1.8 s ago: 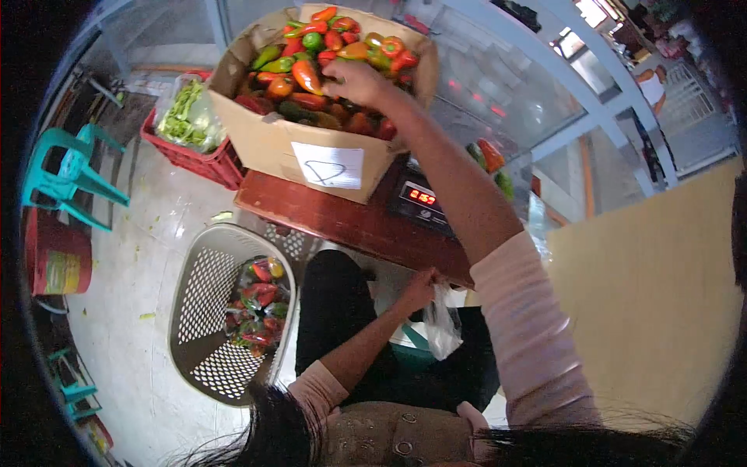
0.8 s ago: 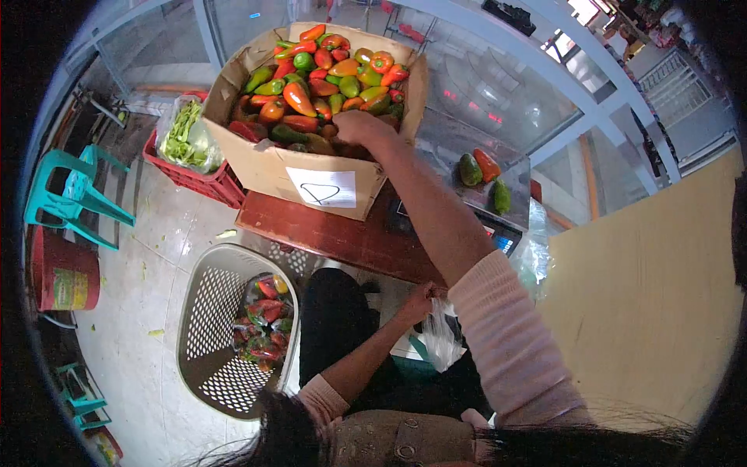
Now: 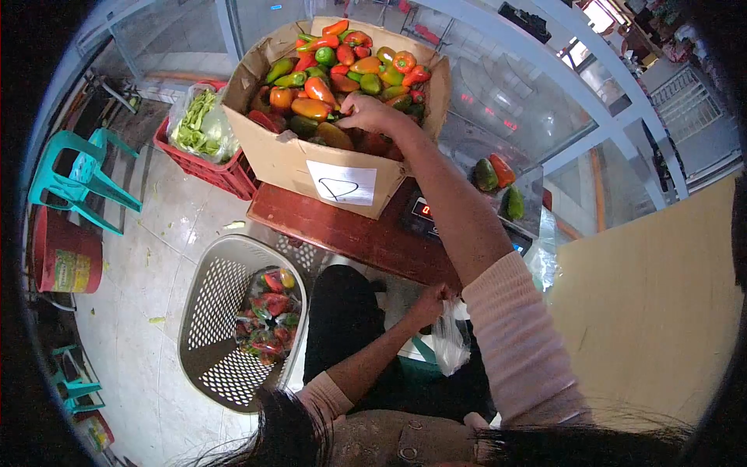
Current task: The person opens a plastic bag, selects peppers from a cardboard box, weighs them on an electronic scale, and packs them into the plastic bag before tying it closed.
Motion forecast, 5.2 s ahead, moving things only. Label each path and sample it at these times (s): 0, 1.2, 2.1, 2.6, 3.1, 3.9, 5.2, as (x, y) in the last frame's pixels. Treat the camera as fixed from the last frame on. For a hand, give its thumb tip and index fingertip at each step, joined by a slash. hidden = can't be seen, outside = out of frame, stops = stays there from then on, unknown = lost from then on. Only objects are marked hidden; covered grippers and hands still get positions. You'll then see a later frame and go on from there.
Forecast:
clear plastic bag: (451, 339) (443, 334) (447, 340) (452, 341) (455, 344) (451, 341) (423, 335)
orange pepper with olive-green side: (320, 91) (534, 131) (533, 182) (439, 100) (364, 121) (339, 102) (520, 169)
left hand: (446, 304)/(447, 299) (442, 300)/(440, 296) (443, 306)/(449, 299) (452, 306)/(452, 300) (453, 308)/(452, 303) (453, 307)/(448, 302) (421, 303)/(425, 296)
right hand: (334, 126)/(342, 112) (559, 116)/(541, 116) (543, 161)/(530, 168) (421, 68)/(419, 77) (345, 115)/(325, 108) (335, 111)/(329, 92) (522, 179)/(529, 164)

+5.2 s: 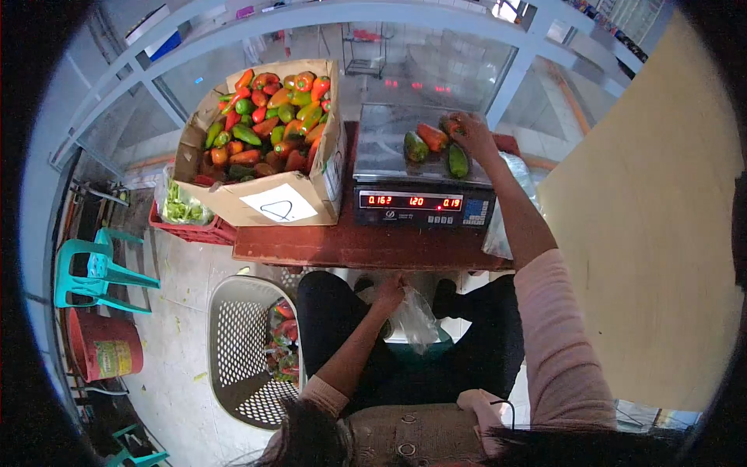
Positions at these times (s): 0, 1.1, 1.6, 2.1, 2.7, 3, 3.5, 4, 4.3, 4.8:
clear plastic bag: (414, 318) (429, 342) (427, 336) (428, 340) (430, 340) (432, 341) (439, 342) (440, 341) (440, 338) (426, 340)
stubby dark green pepper: (414, 147) (414, 147) (414, 147) (414, 147) (414, 147) (414, 147) (414, 147) (409, 153) (392, 198) (468, 279)
slender bright green pepper: (458, 161) (458, 161) (457, 159) (533, 273) (514, 264) (476, 220) (458, 160) stops
left hand: (402, 288)/(404, 280) (406, 338)/(409, 324) (409, 332)/(411, 318) (417, 332)/(417, 319) (420, 334)/(418, 322) (420, 334)/(419, 321) (428, 334)/(425, 321) (430, 331)/(427, 321) (428, 330)/(425, 321) (423, 328)/(420, 320)
right hand: (452, 134)/(454, 117) (512, 164)/(510, 162) (453, 163)/(469, 162) (548, 281)/(535, 270) (526, 272)/(515, 264) (484, 228)/(479, 222) (451, 159)/(468, 155) (409, 150)/(414, 132) (399, 200)/(401, 186) (489, 283)/(473, 279)

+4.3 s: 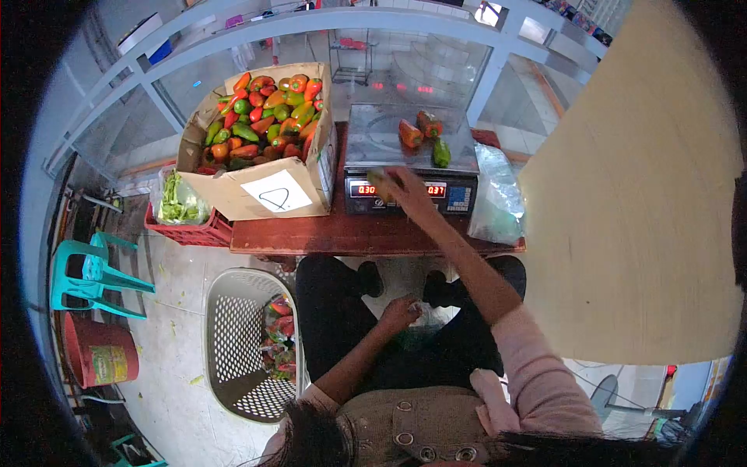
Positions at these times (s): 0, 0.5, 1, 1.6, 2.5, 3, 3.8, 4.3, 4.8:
clear plastic bag: (432, 319) (419, 323) (421, 324) (418, 333) (429, 321) (415, 310) (372, 304) (410, 272) (418, 266)
stubby dark green pepper: (381, 184) (456, 262) (447, 268) (339, 223) (346, 223) stops
red-orange pepper: (410, 134) (410, 134) (410, 134) (410, 134) (408, 128) (446, 178) (386, 320) (419, 293) (439, 274)
orange pepper with olive-green side: (428, 124) (428, 124) (428, 124) (428, 124) (428, 121) (418, 183) (378, 326) hidden hidden
left hand: (420, 310)/(416, 303) (415, 310)/(411, 304) (417, 311)/(412, 300) (424, 311)/(422, 294) (426, 311)/(421, 303) (401, 289)/(396, 284) (369, 297)/(368, 293) (412, 307)/(408, 299) (421, 316)/(419, 305)
right hand: (387, 184)/(388, 172) (475, 262)/(460, 260) (462, 261)/(448, 262) (343, 232)/(340, 220) (402, 142)/(414, 120) (470, 177)/(432, 156) (391, 346)/(376, 306) (435, 301)/(407, 289) (462, 274)/(435, 261)

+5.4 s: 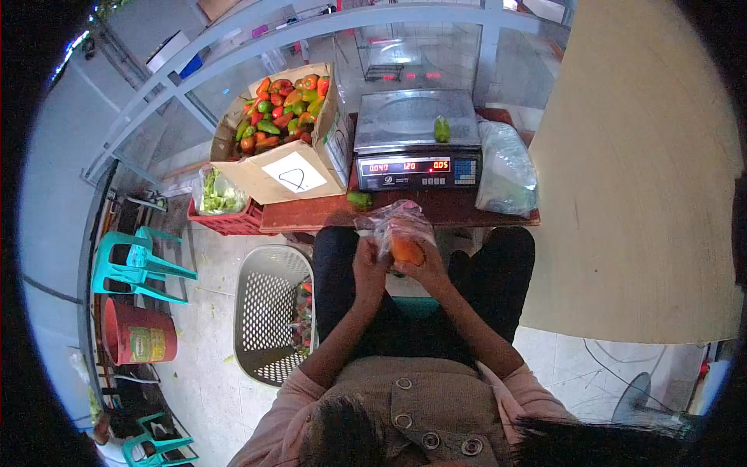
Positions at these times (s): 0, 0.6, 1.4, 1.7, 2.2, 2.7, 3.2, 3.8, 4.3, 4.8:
clear plastic bag: (394, 230) (426, 255) (393, 256) (390, 253) (413, 266) (402, 264) (382, 258) (417, 277) (417, 270) (405, 268)
red-orange pepper: (406, 249) (408, 253) (384, 253) (378, 251) hidden hidden hidden hidden hidden hidden
slender bright green pepper: (441, 130) (441, 130) (439, 129) (429, 144) (415, 268) hidden hidden hidden hidden hidden
left hand: (386, 251)/(383, 244) (419, 278)/(423, 265) (379, 245)/(380, 239) (378, 237)/(374, 232) (403, 256)/(400, 255) (395, 256)/(392, 256) (369, 255)/(369, 255) (403, 272)/(401, 266) (403, 258)/(401, 255) (389, 254)/(387, 253)
right hand: (397, 263)/(400, 238) (406, 262)/(412, 234) (435, 134)/(437, 117) (428, 150)/(424, 137) (411, 273)/(408, 265) (393, 269)/(388, 261) (368, 281)/(361, 266) (400, 281)/(400, 276) (399, 278)/(397, 268) (388, 284)/(383, 265)

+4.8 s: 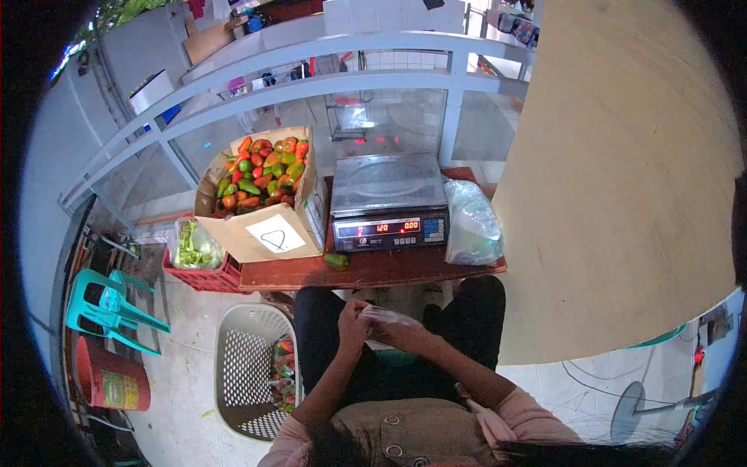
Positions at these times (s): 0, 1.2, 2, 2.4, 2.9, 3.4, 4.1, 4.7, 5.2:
clear plastic bag: (386, 320) (382, 328) (399, 299) (401, 319) (385, 326) (391, 307) (361, 338) (382, 318) (393, 323)
left hand: (371, 309)/(368, 308) (392, 328)/(389, 320) (383, 322)/(386, 307) (387, 326)/(395, 312) (390, 315)/(396, 316) (362, 308)/(356, 288) (387, 336)/(388, 318) (394, 321)/(401, 324) (382, 315)/(393, 324)
right hand: (372, 335)/(366, 319) (360, 309)/(358, 300) (379, 350)/(374, 317) (379, 346)/(375, 328) (392, 320)/(387, 312) (405, 308)/(403, 299) (375, 326)/(363, 301) (392, 296)/(387, 285) (398, 287)/(394, 286)

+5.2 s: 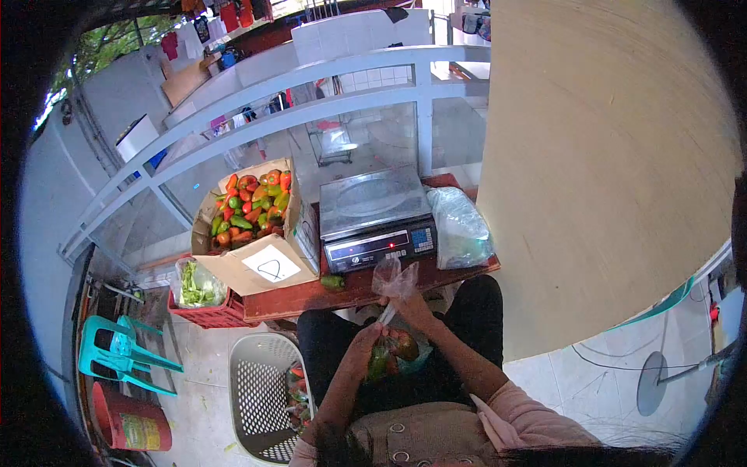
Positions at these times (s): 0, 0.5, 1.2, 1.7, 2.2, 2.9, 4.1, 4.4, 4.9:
clear plastic bag: (390, 333) (385, 328) (379, 336) (367, 352) (374, 344) (359, 359) (380, 279) (411, 303) (445, 305)
red-orange pepper: (402, 343) (382, 337) (381, 340) (367, 358) (379, 348) hidden hidden (400, 314) (444, 315)
slender bright green pepper: (376, 365) hidden hidden hidden hidden (362, 370) (386, 276) (420, 298) (458, 287)
left hand: (378, 326)/(390, 333) (371, 331)/(373, 329) (372, 331)/(373, 335) (369, 351)/(364, 345) (365, 343)/(370, 337) (359, 343)/(365, 328) (363, 274)/(358, 279) (389, 301)/(387, 296) (420, 284)/(412, 278)
right hand: (390, 298)/(387, 298) (417, 274)/(412, 288) (393, 324)/(392, 320) (394, 339)/(398, 335) (399, 326)/(400, 318) (426, 309)/(426, 301) (402, 304)/(402, 300) (430, 275)/(430, 275) (398, 311)/(388, 320)

